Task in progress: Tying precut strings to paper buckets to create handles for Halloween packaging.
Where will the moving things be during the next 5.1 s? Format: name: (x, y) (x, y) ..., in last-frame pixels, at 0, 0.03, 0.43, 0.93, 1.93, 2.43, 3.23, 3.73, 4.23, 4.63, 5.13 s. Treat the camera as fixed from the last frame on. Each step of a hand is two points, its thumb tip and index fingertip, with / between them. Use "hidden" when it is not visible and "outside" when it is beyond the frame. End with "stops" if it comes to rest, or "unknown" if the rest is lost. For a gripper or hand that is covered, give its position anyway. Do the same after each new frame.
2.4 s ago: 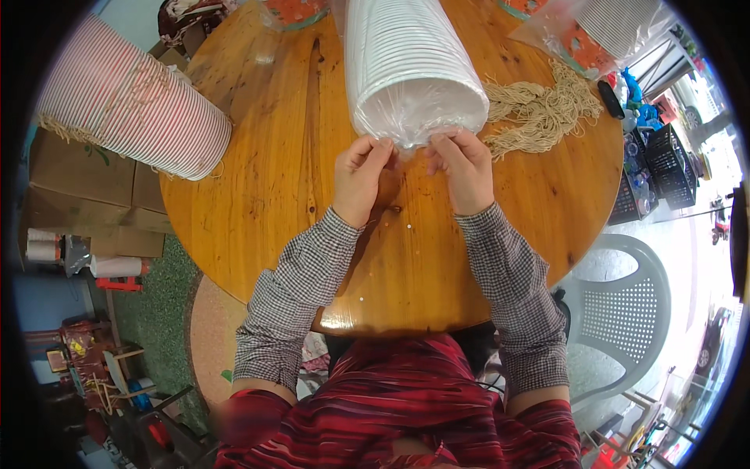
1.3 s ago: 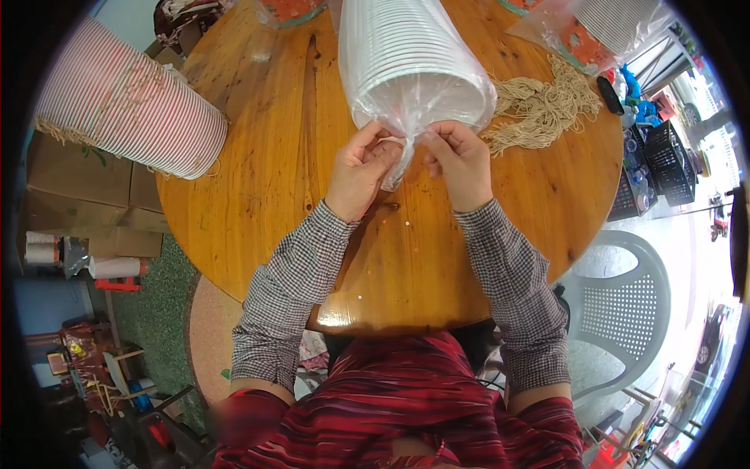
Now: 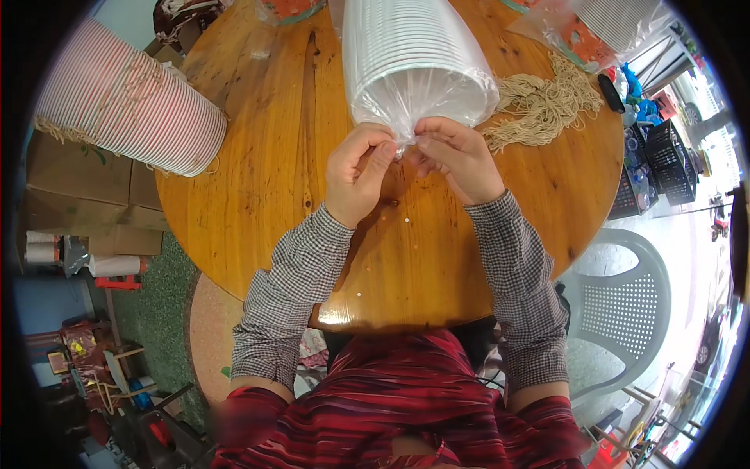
left hand: (394, 143)/(395, 145) (393, 143)/(395, 145) (397, 153)/(396, 134) (396, 147)/(391, 139) (394, 142)/(397, 146) (394, 149)/(392, 142) (402, 149)/(407, 138) (404, 155)/(405, 143) (397, 143)/(400, 139) (397, 146)/(397, 138) (398, 146)/(405, 131)
right hand: (428, 132)/(415, 133) (425, 135)/(414, 134) (414, 148)/(415, 139) (421, 140)/(413, 136) (421, 144)/(418, 133) (418, 139)/(417, 141) (422, 133)/(413, 139) (417, 130)/(419, 146) (446, 122)/(444, 128) (414, 154)/(414, 145) (415, 149)/(414, 141)

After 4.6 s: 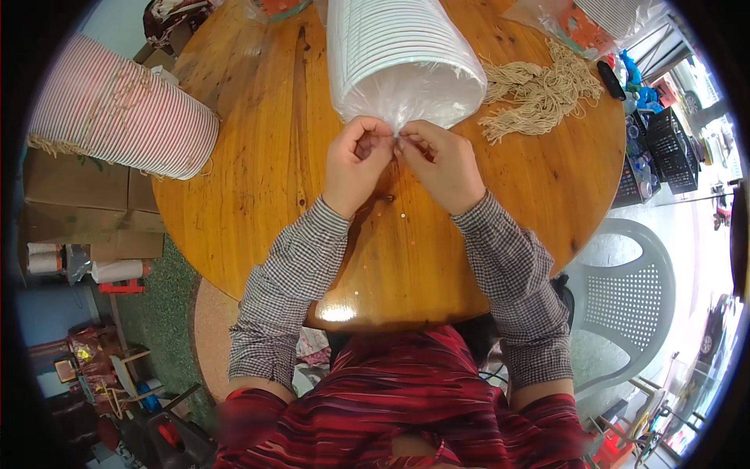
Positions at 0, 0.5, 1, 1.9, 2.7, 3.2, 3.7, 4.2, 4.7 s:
clear plastic bag: (398, 68) (400, 67) (399, 67) (406, 70) (406, 68) (401, 65) (404, 60) (400, 59) (403, 52)
left hand: (390, 140)/(390, 131) (391, 139)/(397, 124) (394, 138)/(391, 117) (393, 145)/(399, 135) (400, 148)/(395, 136) (395, 150)/(392, 139) (390, 153)/(389, 142) (398, 149)/(396, 136) (380, 140)/(381, 148)
right hand: (408, 147)/(408, 138) (409, 141)/(408, 134) (410, 141)/(414, 133) (415, 146)/(421, 137) (417, 137)/(418, 137) (410, 157)/(416, 146) (417, 148)/(418, 138) (421, 128)/(412, 136) (461, 101)/(450, 116)

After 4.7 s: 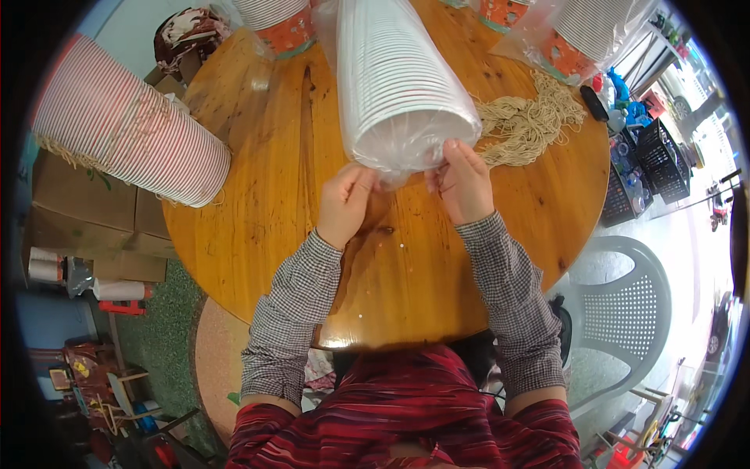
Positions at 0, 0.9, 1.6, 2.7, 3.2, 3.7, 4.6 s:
stack of white paper buckets: (398, 84) (398, 84) (398, 84) (398, 84) (398, 84) (398, 84) (378, 57)
clear plastic bag: (400, 97) (401, 102) (398, 103) (388, 120) (373, 108) (385, 45) (367, 11)
left hand: (381, 178)/(381, 184) (422, 238)/(422, 230) (427, 231)/(406, 212) (321, 208)/(308, 199) (363, 186)/(346, 134) (351, 136)/(347, 108) (353, 118)/(346, 93)
right hand: (452, 141)/(442, 155) (445, 151)/(438, 158) (424, 203)/(435, 196) (488, 185)/(492, 194) (410, 209)/(415, 180) (462, 134)/(451, 134) (397, 213)/(393, 182)

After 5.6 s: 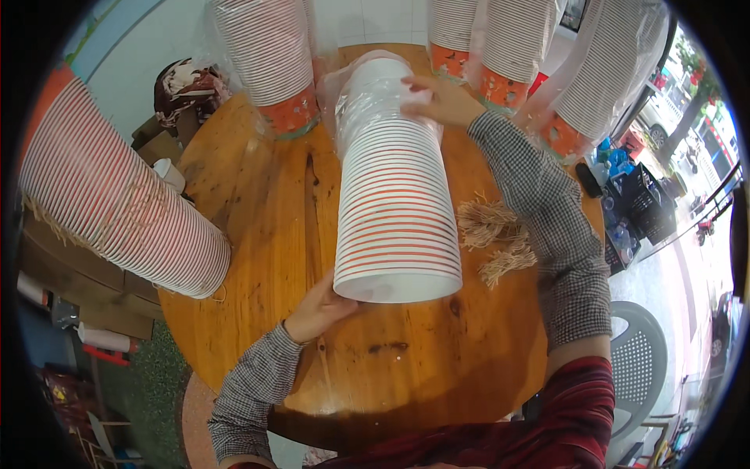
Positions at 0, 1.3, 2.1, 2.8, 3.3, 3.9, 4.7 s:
stack of white paper buckets: (393, 188) (398, 191) (410, 187) (401, 179) stops
clear plastic bag: (377, 96) (398, 85) (396, 78) stops
bundle of tan strings: (502, 234) (502, 234) (502, 234) (502, 234) (502, 234) (502, 234) (523, 222)
left hand: (357, 298)/(358, 258) (324, 143)/(328, 141) (356, 112)/(376, 113) (311, 184)/(322, 180) unknown
right hand: (408, 109)/(406, 88) (451, 117)/(450, 120) (438, 102)/(417, 109) (508, 149)/(500, 144) (483, 241)/(478, 230) (454, 242)/(453, 228) (542, 210)/(541, 209)

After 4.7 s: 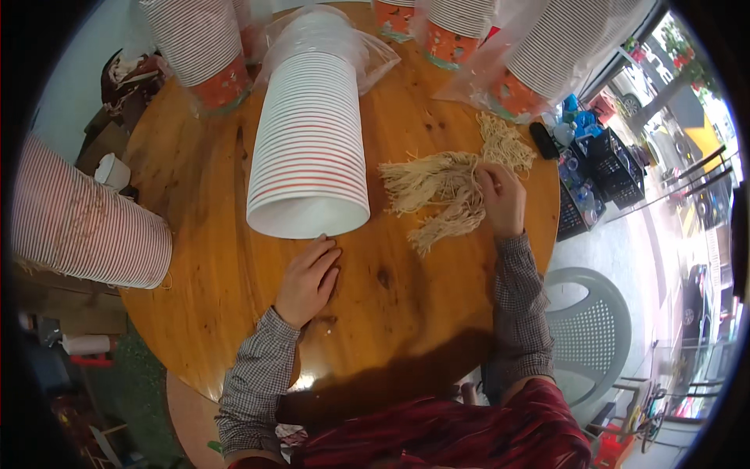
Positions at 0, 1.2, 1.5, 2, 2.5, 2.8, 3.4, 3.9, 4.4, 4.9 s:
bundle of tan strings: (459, 185) (473, 210) (482, 211) stops
single tan string: hidden hidden hidden hidden hidden hidden hidden (408, 241) (377, 252) (388, 252)
left hand: (334, 268)/(337, 249) (336, 256)/(337, 242) (334, 260)/(335, 249) (331, 263)/(332, 252) (338, 265)/(339, 253) (353, 271)/(356, 259) (353, 272)/(355, 260) (350, 257)/(364, 252) (349, 265)/(360, 282) (330, 271)/(329, 272)
right hand: (485, 172)/(483, 170) (476, 211)/(478, 210) (427, 195)/(428, 188) (435, 202)/(436, 200) (450, 192)/(447, 193) (448, 200)/(447, 199) (445, 200)/(446, 195) (414, 234)/(411, 237) (380, 254)/(377, 251) (338, 280)/(339, 273)

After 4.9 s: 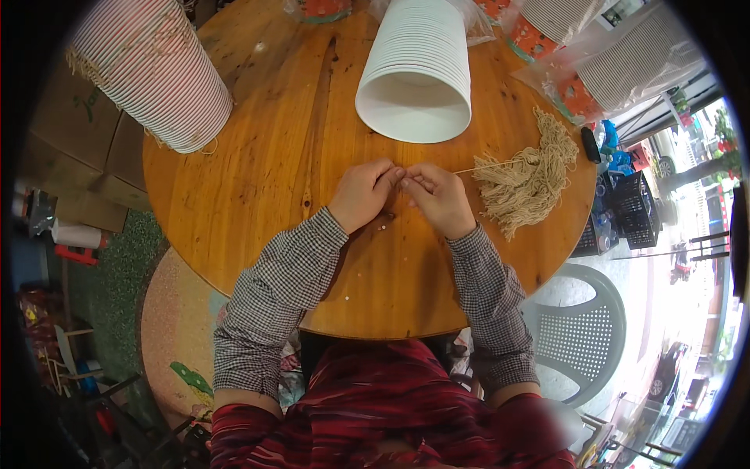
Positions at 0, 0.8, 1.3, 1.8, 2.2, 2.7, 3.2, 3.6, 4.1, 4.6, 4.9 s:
single tan string: (459, 171) (445, 151) (470, 156) (469, 158) (464, 159) (459, 166) (452, 172) (458, 171) (458, 169) (464, 168) (465, 167)
left hand: (399, 172)/(394, 176) (396, 192)/(397, 190) (376, 322)/(389, 258) (360, 339)/(378, 280) (267, 354)/(254, 314) (260, 241)/(254, 221) (405, 164)/(395, 179) (400, 161)/(396, 171) (395, 165)/(393, 165) (397, 145)/(396, 165) (409, 152)/(402, 171)
right hand: (405, 183)/(405, 179) (424, 152)/(422, 154) (430, 145)/(427, 148) (429, 148)/(425, 150) (429, 145)/(427, 146) (399, 169)/(397, 169) (404, 180)/(404, 174) (408, 171)/(409, 168) (405, 171)/(407, 169) (412, 165)/(413, 165) (418, 166)/(421, 163)

